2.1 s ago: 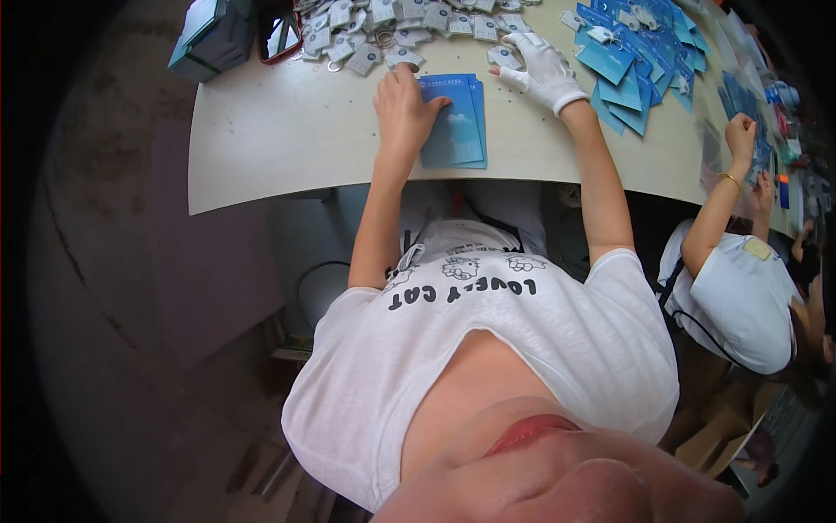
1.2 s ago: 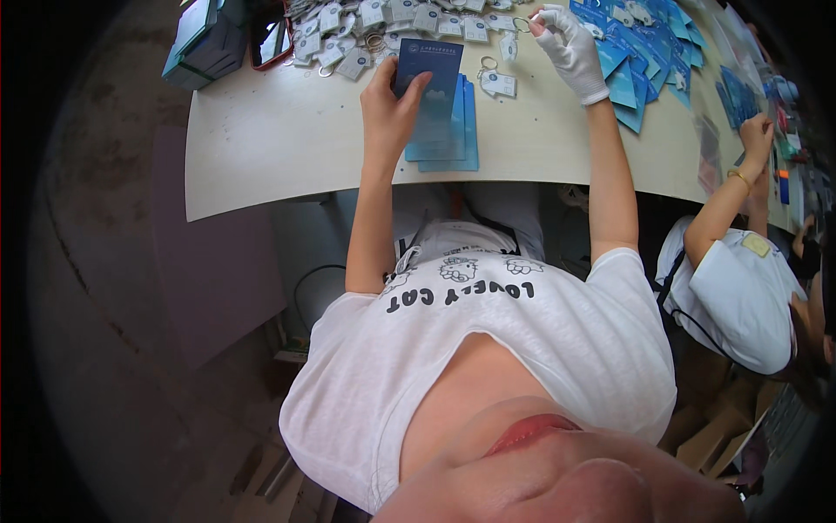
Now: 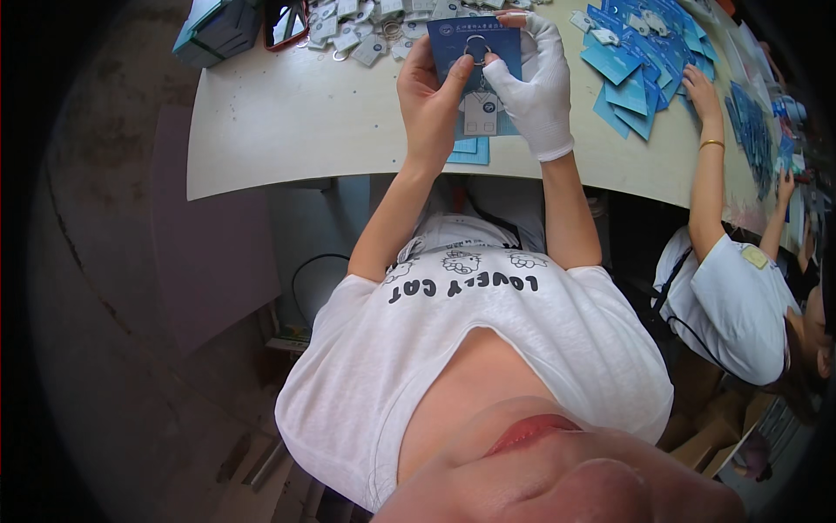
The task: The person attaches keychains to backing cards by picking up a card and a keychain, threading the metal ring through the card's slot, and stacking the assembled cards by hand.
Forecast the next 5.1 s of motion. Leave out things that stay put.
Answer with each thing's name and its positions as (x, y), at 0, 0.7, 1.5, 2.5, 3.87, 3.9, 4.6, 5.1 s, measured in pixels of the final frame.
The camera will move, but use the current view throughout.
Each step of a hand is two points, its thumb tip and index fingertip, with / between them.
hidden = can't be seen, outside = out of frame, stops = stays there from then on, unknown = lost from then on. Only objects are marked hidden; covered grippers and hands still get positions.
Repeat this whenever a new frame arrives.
blue backing card: (475, 76) (622, 73) hidden hidden hidden hidden hidden hidden
white shirt-shaped keychain: (479, 112) (614, 59) hidden hidden hidden hidden hidden hidden
blue backing card: (465, 146) (459, 107) (432, 88) (478, 75) (630, 83) stops
white shirt-shaped keychain: hidden (516, 80) (503, 72) (480, 114) hidden hidden hidden hidden
blue backing card: hidden hidden (463, 106) (463, 106) (423, 98) (422, 98) (433, 94) (498, 65)
white shirt-shaped keychain: hidden hidden hidden hidden (555, 67) (556, 69) (551, 66) (482, 100)
left hand: (469, 58)/(460, 34) (469, 92)/(430, 71) (426, 65)/(400, 58) (468, 62)/(457, 39) (420, 88)/(394, 71) (417, 87)/(391, 73) (417, 85)/(401, 63) (465, 65)/(464, 56)
right hand: (486, 55)/(506, 20) (511, 60)/(528, 54) (547, 57)/(547, 52) (484, 57)/(505, 23) (554, 77)/(549, 60) (549, 73)/(546, 57) (566, 52)/(569, 47) (502, 56)/(505, 48)

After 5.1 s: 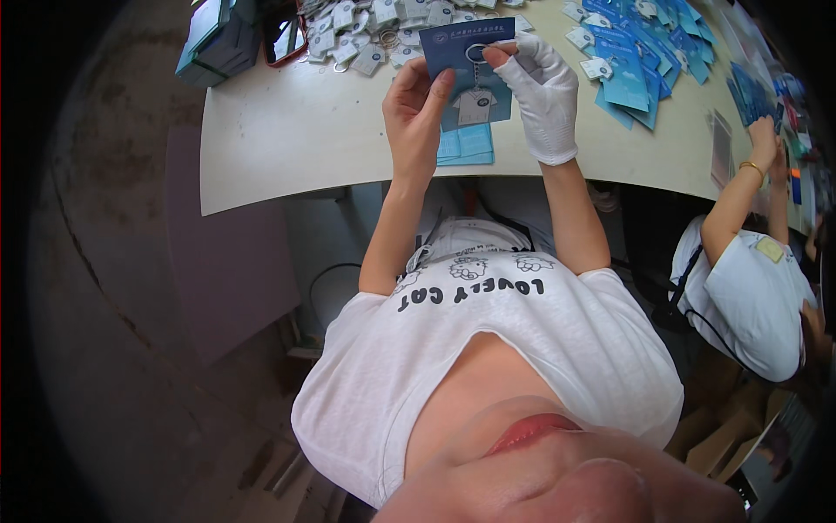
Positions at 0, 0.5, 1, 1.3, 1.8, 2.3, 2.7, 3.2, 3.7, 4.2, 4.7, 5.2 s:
blue backing card: (470, 73) (458, 83) (547, 70) (610, 39) (592, 64) (592, 64) (592, 64) (592, 64) (592, 64) (592, 64) (592, 64) hidden
white shirt-shaped keychain: (474, 105) (474, 114) (516, 83) hidden hidden hidden hidden hidden hidden hidden hidden hidden
blue backing card: hidden hidden hidden (438, 114) (426, 84) (404, 88) (456, 62) (439, 70) (434, 71) (450, 81) (454, 75) (602, 43)
white shirt-shaped keychain: hidden hidden (511, 24) (511, 24) (521, 37) (530, 50) (483, 110) (461, 103) (459, 113) (463, 125) (470, 105) (561, 45)
blue backing card: hidden hidden hidden hidden hidden (380, 83) (380, 83) (380, 83) (380, 83) (380, 83) (380, 83) (402, 83)
left hand: (453, 71)/(451, 62) (458, 64)/(458, 53) (471, 86)/(436, 64) (435, 108)/(394, 99) (409, 83)/(407, 84) (394, 86)/(377, 78) (457, 78)/(444, 59) (438, 69)/(433, 59) (431, 70)/(429, 59) (431, 63)/(433, 55) (439, 54)/(445, 52) (419, 91)/(361, 75)
right hand: (489, 58)/(492, 50) (483, 57)/(516, 28) (572, 52)/(583, 17) (609, 27)/(626, 7) (523, 44)/(523, 39) (539, 46)/(547, 39) (490, 51)/(490, 49) (458, 62)/(478, 47) (458, 64)/(485, 32) (452, 83)/(475, 29) (469, 89)/(473, 52) (604, 12)/(622, 0)

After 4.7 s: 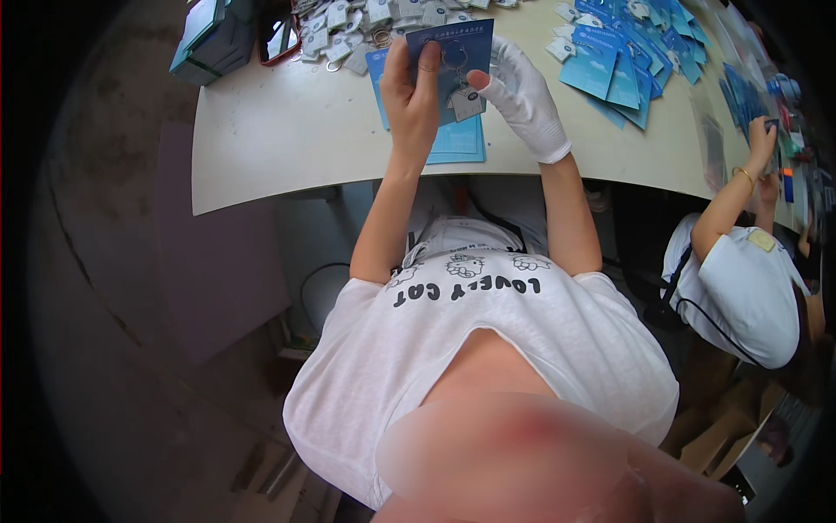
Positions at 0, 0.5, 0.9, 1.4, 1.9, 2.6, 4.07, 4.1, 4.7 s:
blue backing card: (449, 72) (594, 43) hidden hidden hidden hidden hidden hidden hidden
white shirt-shaped keychain: (465, 102) (554, 45) hidden hidden hidden hidden hidden hidden hidden
blue backing card: (381, 81) (397, 81) (380, 65) (443, 41) (450, 47) (477, 82) (616, 83) stops
white shirt-shaped keychain: hidden hidden hidden (483, 60) (475, 78) (485, 116) (624, 82) stops
blue backing card: hidden (450, 114) (450, 114) (450, 114) (450, 114) (450, 114) (443, 98) (449, 93) (465, 51)
white shirt-shaped keychain: hidden hidden hidden (508, 131) hidden hidden (457, 230) (471, 206) (466, 87)
left hand: (435, 50)/(441, 49) (414, 90)/(356, 73) (388, 69)/(365, 56) (447, 54)/(431, 31) (447, 42)/(443, 38) (469, 64)/(461, 46) (429, 67)/(427, 70) (432, 64)/(434, 67) (458, 46)/(458, 37)
right hand: (464, 85)/(469, 50) (596, 13)/(614, 2) (467, 4)/outside (475, 23)/(475, 21) (467, 37)/(470, 33) (490, 66)/(506, 35) (477, 177)/(478, 171) (478, 150)/(478, 144) (482, 39)/(514, 25)

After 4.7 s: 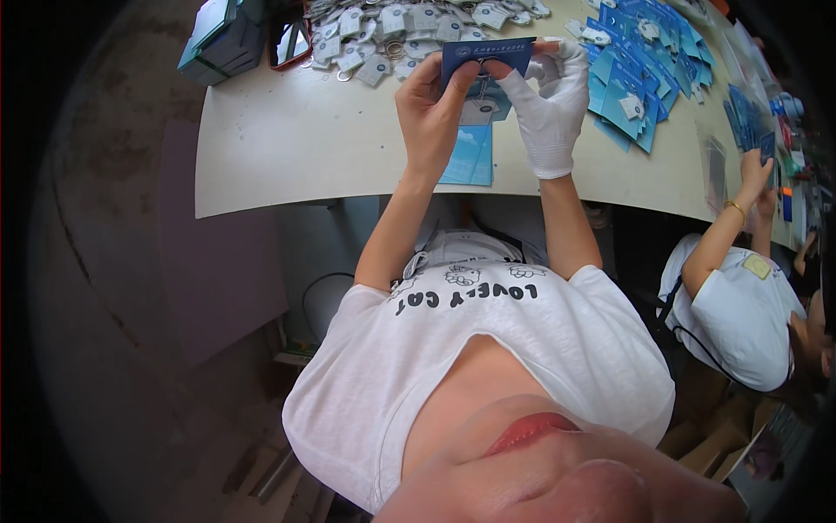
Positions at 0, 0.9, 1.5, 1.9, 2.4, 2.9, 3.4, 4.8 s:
blue backing card: (485, 78) (487, 85) (489, 102) (506, 92) (625, 92) (636, 59) (634, 78) (634, 78)
white shirt-shaped keychain: (479, 110) (484, 124) (480, 143) (500, 132) (619, 107) (628, 64) (628, 83) (628, 83)
blue backing card: hidden hidden hidden hidden (469, 125) (469, 125) (469, 125) (448, 68)
pile of blue cards with keychains: (644, 61) (644, 61) (644, 61) (644, 61) (650, 81) (657, 45) (652, 38) (652, 53)
left hand: (475, 67)/(474, 58) (483, 73)/(480, 60) (467, 75)/(464, 60) (495, 83)/(489, 85) (601, 128)/(606, 60) (625, 86)/(629, 39) (428, 54)/(415, 53) (434, 73)/(430, 60)
right hand: (499, 62)/(532, 49) (507, 60)/(528, 37) (493, 86)/(509, 36) (497, 99)/(516, 63) (630, 83)/(671, 68) (642, 87)/(655, 63) (670, 79)/(670, 60) (497, 53)/(494, 50)

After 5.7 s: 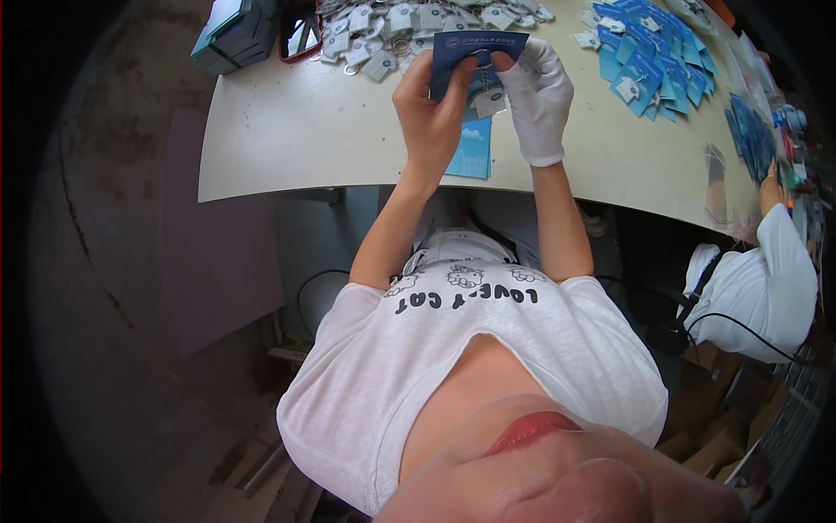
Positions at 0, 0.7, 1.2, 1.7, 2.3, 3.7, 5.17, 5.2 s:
blue backing card: (474, 73) (513, 88) (612, 79) stops
white shirt-shaped keychain: (487, 101) (491, 118) hidden hidden hidden hidden hidden hidden
blue backing card: (469, 149) (469, 149) (465, 123) (461, 123) (448, 130) (494, 66) (514, 55) (514, 55)
white shirt-shaped keychain: hidden hidden hidden (551, 78) (547, 89) hidden (509, 91) (512, 88)
left hand: (471, 64)/(467, 54) (477, 81)/(467, 64) (487, 128)/(443, 92) (474, 114)/(428, 83) (448, 102)/(423, 77) (467, 34)/(447, 23) (485, 61)/(486, 46) (484, 62)/(486, 47)
right hand: (498, 58)/(506, 46) (527, 65)/(526, 53) (517, 43)/(529, 18) (541, 86)/(547, 63) (535, 67)/(543, 63) (489, 57)/(495, 50) (529, 40)/(538, 23) (535, 38)/(544, 21)

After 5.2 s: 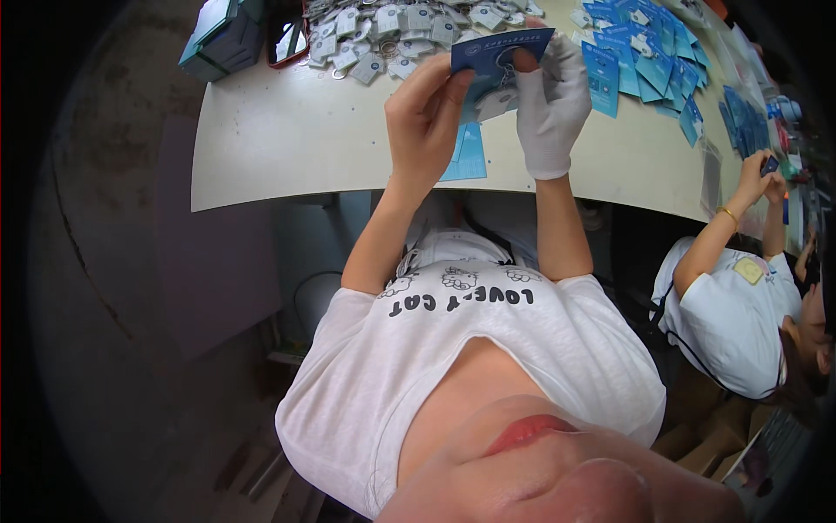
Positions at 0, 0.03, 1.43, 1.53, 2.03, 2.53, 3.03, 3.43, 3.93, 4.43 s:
blue backing card: (498, 73) (497, 74) (493, 95) (487, 97) (479, 94) (520, 84) (485, 85) (483, 90) (478, 97) (608, 53)
white shirt-shaped keychain: (494, 103) (497, 100) (507, 115) (504, 119) (506, 120) (545, 115) (518, 117) (484, 119) (474, 134) hidden
left hand: (469, 75)/(470, 58) (469, 75)/(470, 59) (465, 93)/(480, 75) (457, 103)/(470, 72) (443, 89)/(461, 82) (381, 100)/(364, 82) (479, 78)/(473, 64) (486, 82)/(478, 71) (478, 88)/(470, 68) (422, 113)/(373, 89)
right hand: (515, 51)/(524, 32) (521, 48)/(530, 29) (531, 57)/(511, 56) (524, 57)/(504, 55) (524, 65)/(516, 62) (557, 66)/(553, 59) (521, 70)/(518, 66) (500, 74)/(503, 70) (490, 82)/(492, 60) (589, 34)/(610, 16)

